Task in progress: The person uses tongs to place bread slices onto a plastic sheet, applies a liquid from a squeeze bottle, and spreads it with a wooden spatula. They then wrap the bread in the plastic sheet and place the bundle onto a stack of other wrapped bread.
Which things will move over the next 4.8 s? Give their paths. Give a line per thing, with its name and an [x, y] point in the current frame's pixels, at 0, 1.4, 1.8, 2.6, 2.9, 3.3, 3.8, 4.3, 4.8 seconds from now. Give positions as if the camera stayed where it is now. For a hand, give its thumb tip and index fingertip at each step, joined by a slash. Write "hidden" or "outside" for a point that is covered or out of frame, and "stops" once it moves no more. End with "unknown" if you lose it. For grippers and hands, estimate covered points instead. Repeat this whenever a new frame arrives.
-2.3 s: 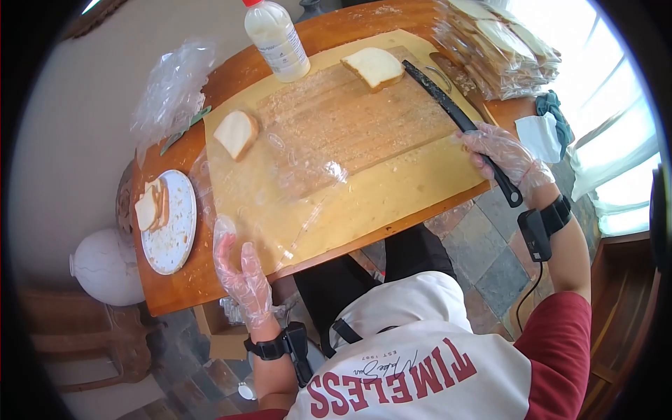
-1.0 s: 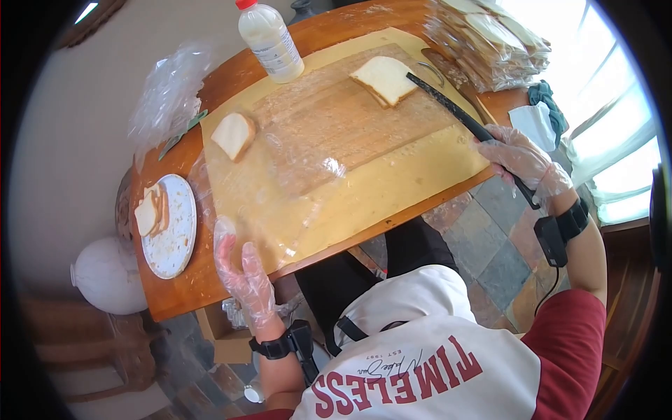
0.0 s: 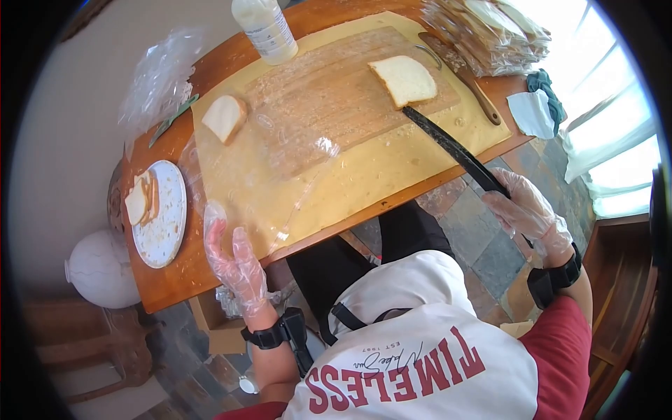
black tongs: [469, 164] [493, 91] [491, 151] [484, 177] [485, 177] [488, 176] [471, 144] [475, 148] [476, 155]
white bread sandwich: [404, 81] [413, 96] stops
right hand: [487, 199]/[484, 195] [528, 128]/[517, 113] [526, 174]/[523, 160] [502, 208]/[494, 207] unknown

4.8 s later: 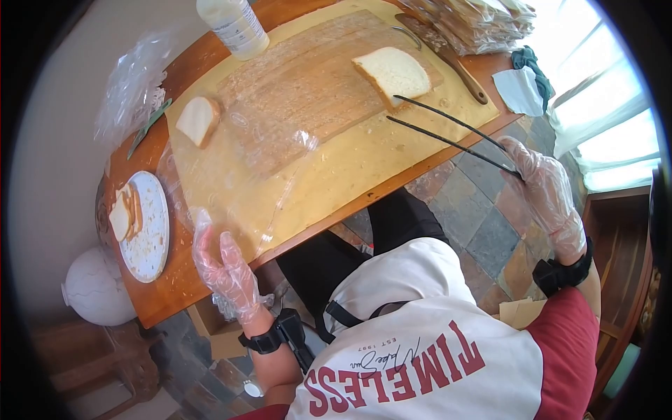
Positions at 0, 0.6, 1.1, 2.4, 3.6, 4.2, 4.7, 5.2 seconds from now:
black tongs: [464, 136] [484, 149] [477, 169] [466, 165] [359, 215] [252, 221] [251, 209] [254, 210]
white bread sandwich: [393, 77] [393, 77] [393, 75] [400, 86] [258, 192] [181, 169] [181, 173] [173, 163]
clear plastic wrapping sheet: [240, 174] [240, 174] [240, 174] [240, 174] [208, 189] [198, 190] stops
left hand: [224, 237]/[210, 228] [224, 238]/[209, 229] [224, 237]/[210, 229] [227, 236]/[213, 228] [202, 230]/[197, 225] [229, 234]/[221, 227] [221, 235]/[213, 224] [220, 235]/[212, 225]
right hand: [509, 173]/[505, 142] [494, 171]/[488, 176] [487, 181]/[479, 203] [477, 185]/[471, 199] [380, 247]/[391, 255] [225, 223]/[243, 241] [222, 221]/[242, 232] [230, 222]/[251, 232]

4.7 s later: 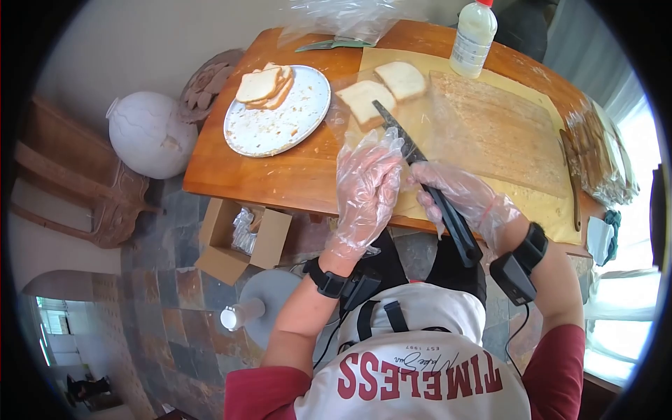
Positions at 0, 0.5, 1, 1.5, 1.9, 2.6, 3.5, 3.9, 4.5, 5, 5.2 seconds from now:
black tongs: [425, 176] [430, 179] [480, 212] [584, 209] [568, 153] [565, 162] stops
white bread sandwich: [365, 102] [360, 89] stops
clear plastic wrapping sheet: [397, 124] [399, 126] [413, 135] [416, 133] [417, 129] [392, 131] [400, 138] [389, 145] [410, 146] [411, 146] [389, 141]
left hand: [393, 173]/[397, 161] [390, 173]/[393, 161] [390, 177]/[393, 169] [393, 190]/[393, 181] [389, 190]/[390, 180] [387, 189]/[389, 182] [367, 185]/[367, 181] [343, 172]/[343, 171] [341, 167]/[338, 164] [345, 170]/[342, 165] [348, 174]/[344, 172]
right hand: [414, 165]/[414, 186] [424, 171]/[425, 192] [490, 234]/[494, 247] [584, 227]/[582, 227] [573, 163]/[575, 163] [577, 179]/[582, 177] [577, 189]/[582, 173] [581, 183]/[584, 167] [578, 177]/[577, 158] [574, 179]/[577, 178] [570, 169]/[574, 173]

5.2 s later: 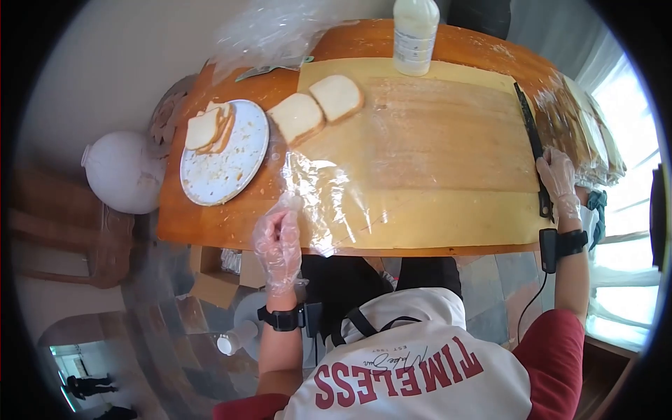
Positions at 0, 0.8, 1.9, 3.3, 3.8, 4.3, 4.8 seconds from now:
black tongs: [536, 147] [520, 114] [239, 125] [259, 124] [348, 136] [517, 186] [547, 200]
white bread slice: [203, 129] [203, 129] [195, 134] [202, 126] [252, 95] [478, 105] [495, 118]
white bread slice: [212, 128] [212, 128] [212, 128] [199, 128] [247, 102] [493, 118] [505, 132]
clear plastic wrapping sheet: [326, 173] [314, 181] [305, 189] [312, 186] [322, 185] [335, 178] [346, 177]
left hand: [290, 216]/[287, 213] [274, 205]/[274, 200] [277, 209]/[273, 200] [279, 209]/[278, 203] [279, 209]/[278, 203] [286, 206]/[285, 203] [297, 207]/[296, 203]
right hand: [542, 158]/[547, 161] [518, 140]/[523, 115] [245, 124]/[246, 118] [258, 143]/[263, 139] [355, 165]/[345, 155] [520, 202]/[511, 197] [544, 220]/[547, 223]

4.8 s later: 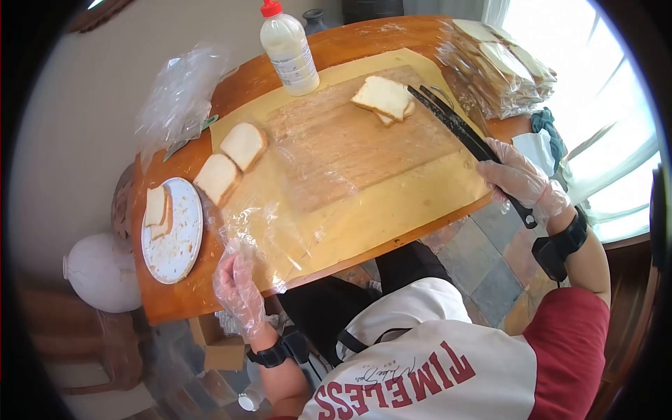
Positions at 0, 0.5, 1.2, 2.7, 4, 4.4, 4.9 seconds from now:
black tongs: [476, 147] [469, 135] [450, 128] [427, 155] [469, 99] stops
white bread slice: [381, 97] [379, 96] [369, 97] [343, 125] [339, 117] stops
squeeze bottle with red cap: [289, 54] [289, 54] [289, 54] [289, 54] [290, 53] [282, 42] [274, 71]
left hand: [240, 258]/[240, 254] [242, 261]/[239, 256] [243, 260]/[240, 256] [240, 262]/[239, 260] [307, 53]/[272, 36] [303, 49]/[273, 24] [293, 99]/[266, 50]
right hand: [481, 168]/[486, 169] [476, 156]/[472, 148] [474, 161]/[467, 135] [473, 169]/[453, 137] [474, 121]/[476, 133] [479, 111]/[486, 110] [483, 124]/[485, 116]

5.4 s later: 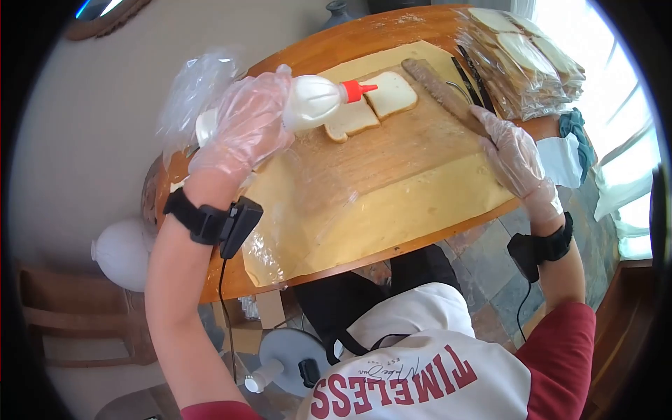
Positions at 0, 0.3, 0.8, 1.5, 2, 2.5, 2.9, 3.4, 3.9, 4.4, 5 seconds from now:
black tongs: [478, 92] [478, 92] [478, 92] [478, 92] [478, 92] [478, 92] [478, 92] [487, 106] [488, 93] [395, 158] [455, 154]
white bread slice: [350, 120] [350, 120] [350, 120] [350, 120] [350, 120] [350, 120] [350, 120] [350, 120] [350, 120] [350, 120] [380, 85]
squeeze bottle with red cap: [281, 107] [295, 87] [291, 72] [281, 77] [291, 77] [283, 55] [288, 54] stops
wooden spatula: [458, 105] [447, 122] [449, 126] [427, 104] [419, 122] [481, 105] [467, 100] [468, 108] stops
left hand: [280, 124]/[285, 73] [310, 77]/[319, 69] [310, 61]/[317, 65] [289, 64]/[307, 53] [299, 76]/[312, 43] [304, 59]/[276, 39] [301, 52]/[286, 40] [293, 70]/[258, 53] [247, 242]/[223, 226] [256, 251]/[238, 239] [256, 252]/[240, 239]
right hand: [487, 138]/[478, 108] [475, 147]/[467, 128] [478, 146]/[469, 128] [454, 127]/[442, 112] [460, 141]/[450, 121] [501, 129]/[500, 120] [488, 120]/[485, 111] [496, 130]/[506, 132] [504, 131]/[504, 103] [443, 177]/[435, 150] [468, 183]/[469, 184]

